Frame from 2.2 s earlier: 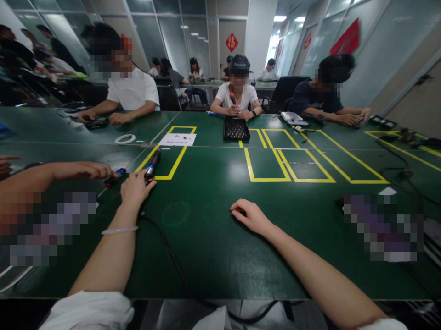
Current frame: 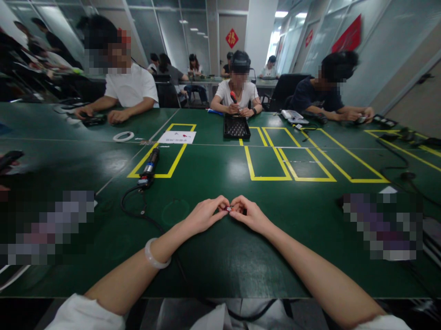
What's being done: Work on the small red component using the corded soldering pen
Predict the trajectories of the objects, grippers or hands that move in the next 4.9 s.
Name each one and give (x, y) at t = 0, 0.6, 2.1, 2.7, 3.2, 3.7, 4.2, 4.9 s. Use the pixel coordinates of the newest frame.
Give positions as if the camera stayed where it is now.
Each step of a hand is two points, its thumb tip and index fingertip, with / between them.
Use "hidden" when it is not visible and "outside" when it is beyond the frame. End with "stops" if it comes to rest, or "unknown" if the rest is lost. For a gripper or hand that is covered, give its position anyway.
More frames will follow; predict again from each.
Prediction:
black corded pen tool with blue band: (149, 167) (149, 167) (209, 177) (235, 194) (235, 194) (234, 190) (182, 167) (146, 168)
left hand: (229, 213)/(230, 209) (222, 204)/(222, 206) (204, 199)/(204, 181) (224, 218)/(232, 198) (229, 219)/(231, 197) (226, 209)/(227, 190) (181, 181)/(174, 171) (151, 177)/(143, 177)

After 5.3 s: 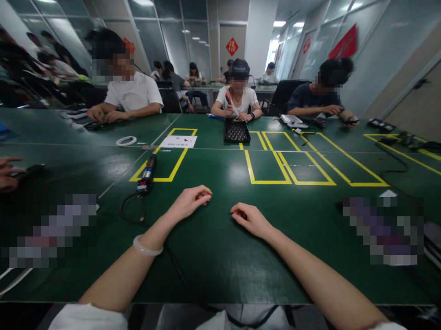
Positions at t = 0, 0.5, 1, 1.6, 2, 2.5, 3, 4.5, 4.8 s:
black corded pen tool with blue band: (147, 173) (147, 173) (147, 173) (147, 173) (147, 173) (148, 172) (149, 172) (234, 195) (234, 196)
small red component: (209, 199) (227, 214) (229, 214) (229, 214) (229, 212) (231, 212) (230, 212) (229, 213) (227, 214)
left hand: (210, 197)/(210, 196) (227, 217)/(230, 208) (229, 218)/(232, 209) (229, 218)/(230, 214) (224, 208)/(225, 205) (161, 185)/(145, 176) (156, 188)/(146, 181) (227, 221)/(231, 200) (230, 219)/(230, 199)

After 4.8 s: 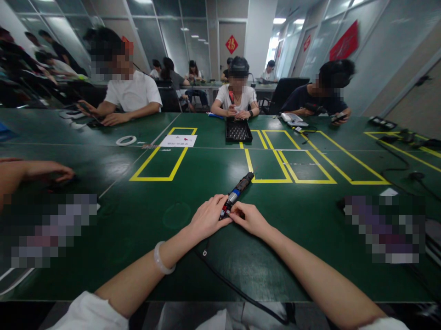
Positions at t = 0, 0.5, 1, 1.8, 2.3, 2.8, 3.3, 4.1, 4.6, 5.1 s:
black corded pen tool with blue band: (234, 194) (228, 186) (165, 169) (150, 168) (147, 173) stops
small red component: (227, 213) (219, 202) hidden hidden (228, 212) stops
left hand: (230, 218)/(231, 198) (220, 205)/(220, 188) (166, 183)/(158, 175) (160, 178)/(155, 178) (227, 216)/(230, 207) (229, 218)/(234, 209) (231, 216)/(234, 210) (214, 196)/(213, 197) (154, 182)/(138, 175) (154, 186)/(138, 180)
right hand: (230, 216)/(233, 217) (234, 214)/(232, 210) (236, 215)/(233, 210) (235, 215)/(231, 211) (231, 220)/(227, 210) (231, 218)/(231, 214) (233, 213)/(233, 218) (234, 213)/(234, 210) stops

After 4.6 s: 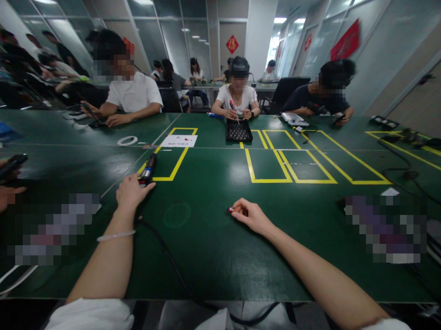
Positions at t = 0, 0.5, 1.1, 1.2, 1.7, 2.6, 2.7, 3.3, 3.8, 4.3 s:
black corded pen tool with blue band: (147, 172) (147, 171) (172, 173) (187, 174) (227, 190) (234, 191) (234, 191) (217, 180) (165, 170) (155, 169)
small red component: (230, 210) (231, 211) (230, 210) (230, 210) (231, 209) (230, 211) (230, 211) (212, 196) (182, 187) (155, 180)
left hand: (155, 182)/(138, 175) (155, 185)/(139, 180) (180, 189)/(168, 184) (192, 193)/(182, 185) (224, 214)/(222, 199) (232, 216)/(231, 194) (232, 214)/(231, 193) (213, 198)/(211, 181) (168, 181)/(159, 173) (158, 181)/(152, 180)

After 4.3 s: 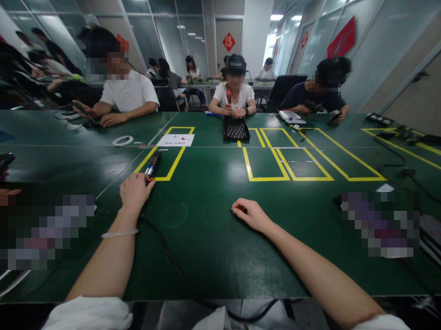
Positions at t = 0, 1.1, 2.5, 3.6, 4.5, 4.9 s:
black corded pen tool with blue band: (151, 169) (152, 168) (152, 168) (196, 178) (229, 193) (229, 192)
small red component: (152, 180) (225, 213) stops
left hand: (154, 181)/(149, 181) (224, 219)/(231, 198) (172, 181)/(164, 169) (198, 198)/(194, 184) (225, 217)/(226, 198) (230, 215)/(228, 197)
right hand: (234, 209)/(234, 213) (229, 218)/(227, 215) (229, 214)/(231, 211) (228, 213)/(230, 212) (230, 216)/(232, 212) (229, 212)/(231, 211)

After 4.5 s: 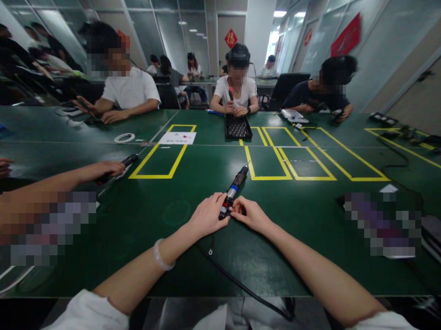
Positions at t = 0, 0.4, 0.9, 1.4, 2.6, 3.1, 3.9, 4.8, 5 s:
black corded pen tool with blue band: (233, 192) (234, 191) (233, 185) (182, 167) (147, 168) stops
small red component: (230, 210) (229, 209) (226, 205) (181, 179) (200, 186) (228, 212) stops
left hand: (228, 215)/(229, 196) (233, 214)/(230, 195) (227, 207)/(228, 189) (184, 180)/(176, 169) (199, 182)/(200, 181) (228, 213)/(232, 203) (229, 213)/(230, 210) (157, 179)/(140, 172) (157, 180)/(144, 177)

